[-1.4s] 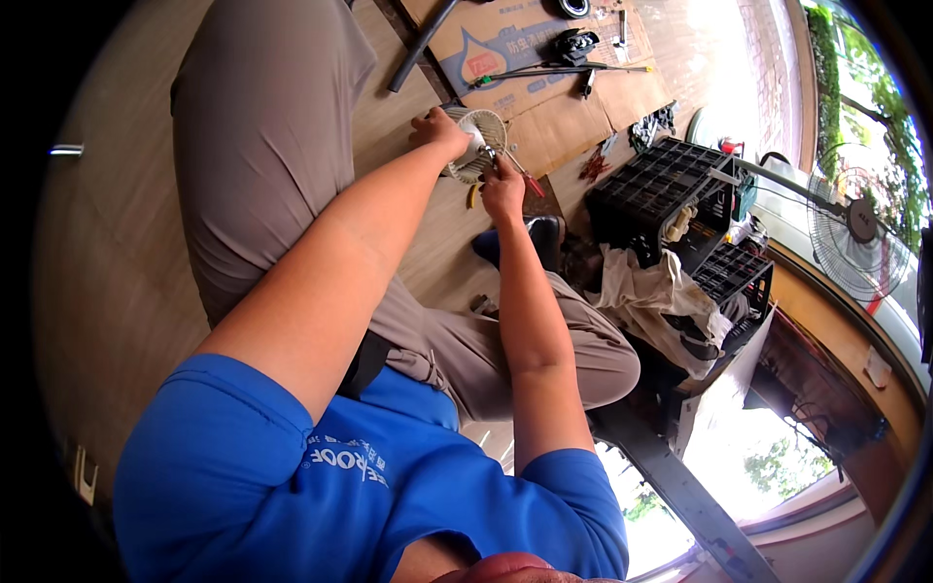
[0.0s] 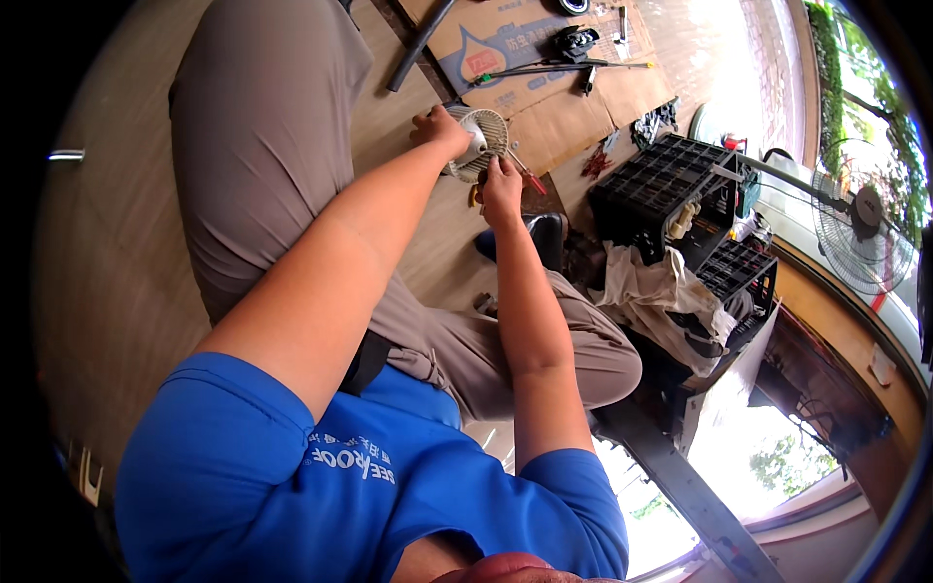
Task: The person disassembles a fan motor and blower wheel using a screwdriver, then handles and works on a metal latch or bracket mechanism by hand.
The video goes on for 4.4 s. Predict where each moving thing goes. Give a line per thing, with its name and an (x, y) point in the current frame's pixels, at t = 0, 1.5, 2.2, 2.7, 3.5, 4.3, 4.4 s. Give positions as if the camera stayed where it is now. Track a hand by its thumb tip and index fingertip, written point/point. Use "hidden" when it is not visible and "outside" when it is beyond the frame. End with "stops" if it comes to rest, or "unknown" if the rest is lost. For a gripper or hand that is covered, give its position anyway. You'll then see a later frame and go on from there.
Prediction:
metal socket wrench: (488, 163) (458, 182) (478, 171) (486, 159) (454, 180) (457, 190) (460, 192)
right hand: (493, 156)/(482, 161) (480, 150)/(473, 147) (479, 152)/(475, 145) (478, 158)/(479, 144) (481, 150)/(473, 147) stops

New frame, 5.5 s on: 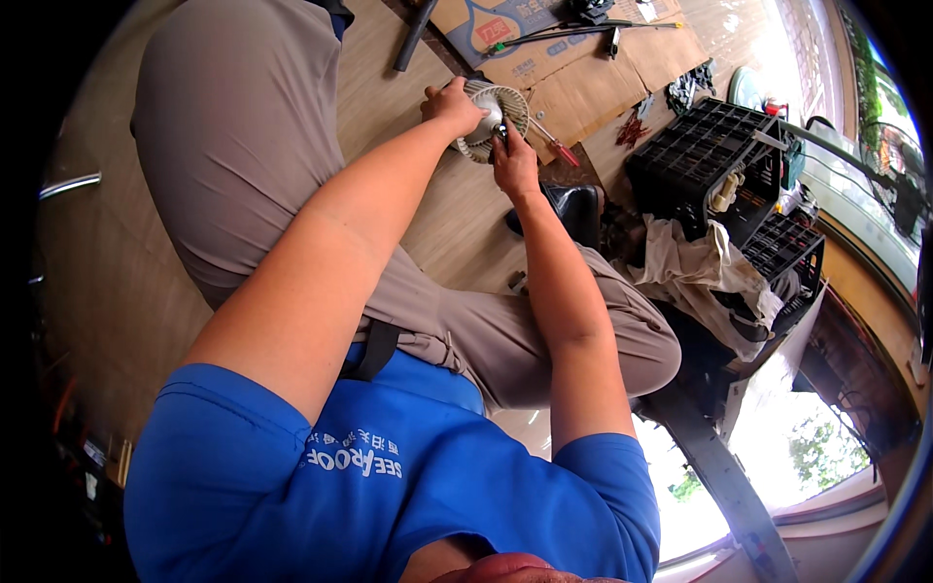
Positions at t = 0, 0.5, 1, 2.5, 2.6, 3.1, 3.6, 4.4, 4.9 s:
blower motor with white fan wheel: (491, 121) (483, 119) (547, 50) (518, 13) (521, 13) (528, 29) (501, 41) (546, 77) (545, 74)
metal socket wrench: (503, 137) (569, 152) (746, 175) (645, 102) (645, 102) (648, 105) (656, 114) hidden hidden
left hand: (485, 112)/(462, 83) (471, 106)/(450, 78) (504, 30)/(537, 33) (529, 17)/(554, 27) (532, 18)/(556, 28) (546, 26)/(574, 37) (516, 4)/(541, 8) (499, 8)/(537, 5) (497, 10)/(534, 6)
right hand: (493, 138)/(505, 119) (580, 114)/(571, 120) (765, 164)/(752, 155) (643, 106)/(625, 96) (644, 107)/(626, 97) (650, 108)/(634, 97) (656, 113)/(644, 97) (617, 147)/(655, 95) (616, 150)/(661, 100)

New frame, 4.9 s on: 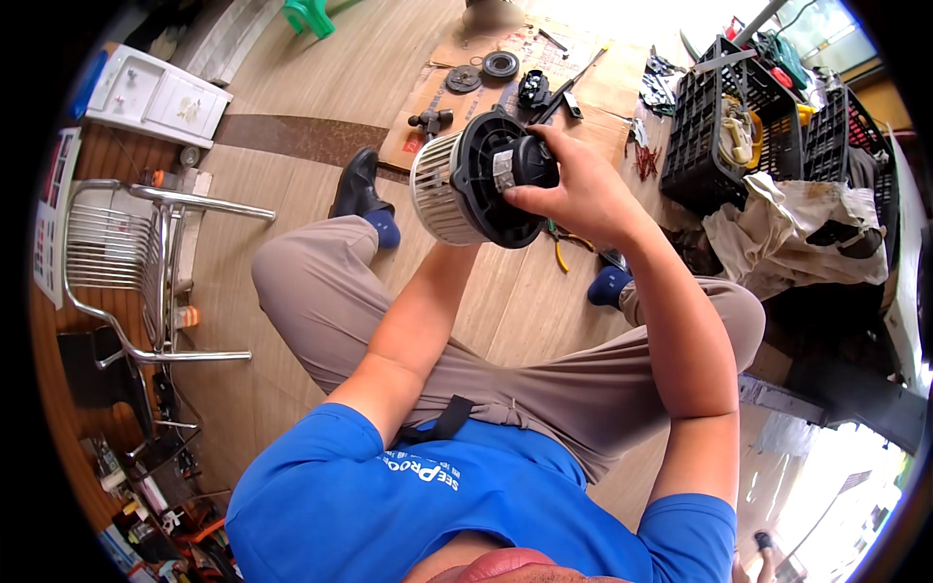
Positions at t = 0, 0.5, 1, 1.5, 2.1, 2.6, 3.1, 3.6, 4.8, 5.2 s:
blower motor with white fan wheel: (481, 179) (479, 177) (464, 166) (450, 156) (461, 162) (465, 159) (458, 175) (506, 155) (518, 188) (535, 173)
metal socket wrench: hidden hidden hidden (561, 155) (561, 154) (604, 131) (612, 129) hidden hidden hidden
left hand: (443, 159)/(463, 138) (438, 157)/(456, 135) (448, 147)/(476, 127) (462, 152)/(485, 141) (464, 150)/(485, 141) (459, 150)/(485, 142) (456, 152)/(479, 140) (492, 174)/(499, 163) (524, 185)/(523, 178) (522, 184)/(521, 181)
right hand: (520, 193)/(536, 134) (527, 175)/(536, 146) (543, 140)/(559, 142) (537, 156)/(550, 145) (537, 157)/(550, 145) (575, 131)/(585, 123) (588, 128)/(596, 119) (681, 93)/(681, 83) (589, 91)/(607, 95) (486, 168)/(480, 158)

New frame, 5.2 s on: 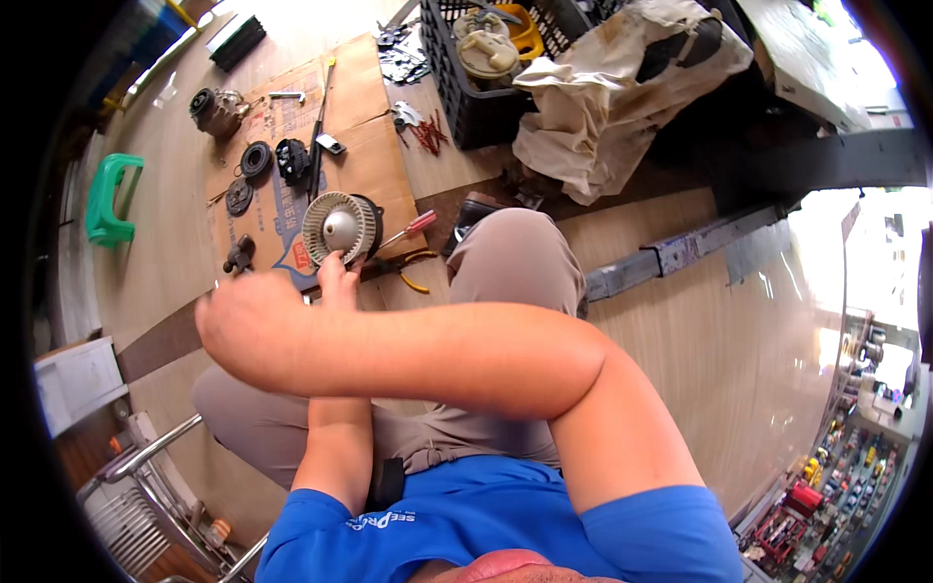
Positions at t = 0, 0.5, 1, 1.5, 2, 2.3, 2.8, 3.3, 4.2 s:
blower motor with white fan wheel: (341, 229) (408, 176) (414, 150) (202, 143) (266, 92) (586, 33) hidden hidden hidden
left hand: (336, 248)/(336, 244) (395, 197)/(391, 191) (391, 181)/(397, 176) (192, 193)/(189, 168) (199, 283)/(188, 235) (175, 330)/(157, 295) (198, 339)/(181, 307) (214, 338)/(196, 306) (243, 327)/(229, 288)
right hand: (238, 342)/(233, 334) (224, 397)/(218, 376) (228, 161)/(228, 150) (241, 121)/(275, 102) (345, 51)/(354, 66) (651, 56)/(639, 52) (633, 208)/(636, 214) (600, 224)/(601, 230) (513, 82)/(521, 86)

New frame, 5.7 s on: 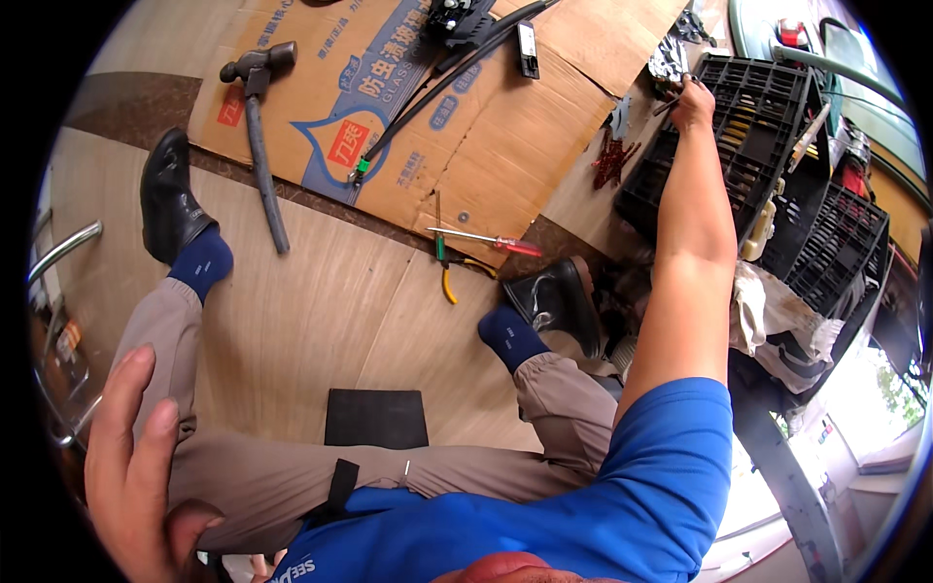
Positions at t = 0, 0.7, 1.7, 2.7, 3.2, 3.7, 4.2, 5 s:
metal socket wrench: (669, 105) (664, 144) (546, 471) (532, 404) (491, 449) (458, 481) (432, 505) (501, 402)
silver metal mechanism with gears: (669, 61) (631, 83) (321, 567) (358, 530) outside outside (269, 569) (267, 463)
left hand: (220, 524)/(163, 394) (236, 486)/(210, 422) (262, 429)/(278, 378) (299, 418)/(301, 379) (335, 566)/outside (349, 571)/outside (265, 475)/(267, 401) (153, 367)/(187, 326)
right hand: (683, 72)/(680, 72) (688, 115)/(680, 100) (515, 468)/(483, 439) (471, 413)/(469, 381) (487, 533)/(410, 505) (480, 463)/(393, 369) (397, 438)/(361, 443) (390, 417)/(395, 369)

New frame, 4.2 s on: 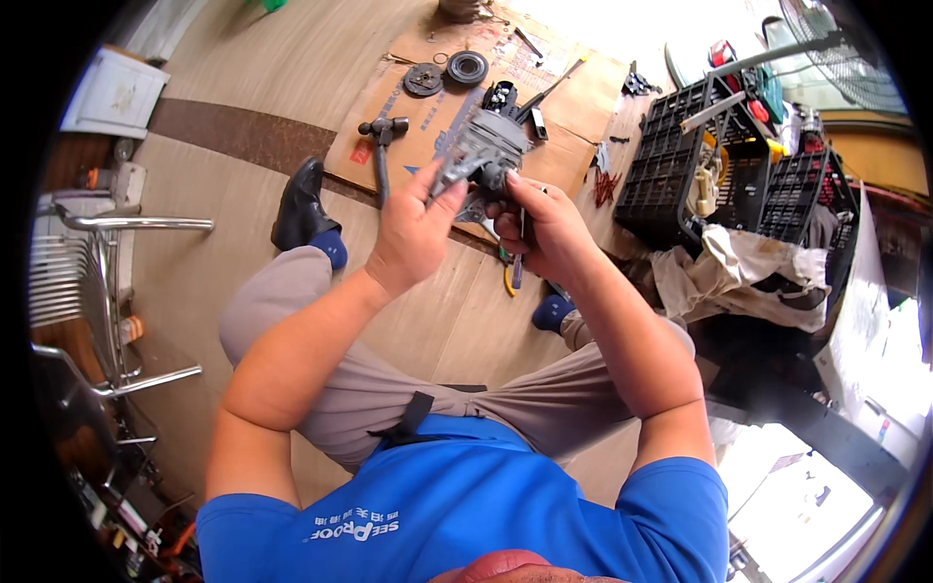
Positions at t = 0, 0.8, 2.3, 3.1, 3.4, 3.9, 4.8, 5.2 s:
metal socket wrench: (519, 255) (543, 192) (554, 183) (533, 206) hidden hidden hidden (503, 235)
silver metal mechanism with gears: (483, 160) (470, 169) (485, 183) (480, 200) (477, 217) (472, 230) (460, 236) (457, 221)
left hand: (463, 188)/(468, 172) (425, 156)/(447, 147) (437, 162)/(464, 156) (438, 169)/(464, 171) (439, 174)/(471, 182) (446, 175)/(474, 198) (437, 176)/(456, 198) (430, 165)/(452, 186)
right hand: (513, 172)/(498, 189) (508, 183)/(506, 187) (533, 177)/(538, 181) (531, 213)/(513, 189) (526, 233)/(512, 207) (516, 247)/(502, 219) (496, 256)/(489, 230) (502, 242)/(496, 220)

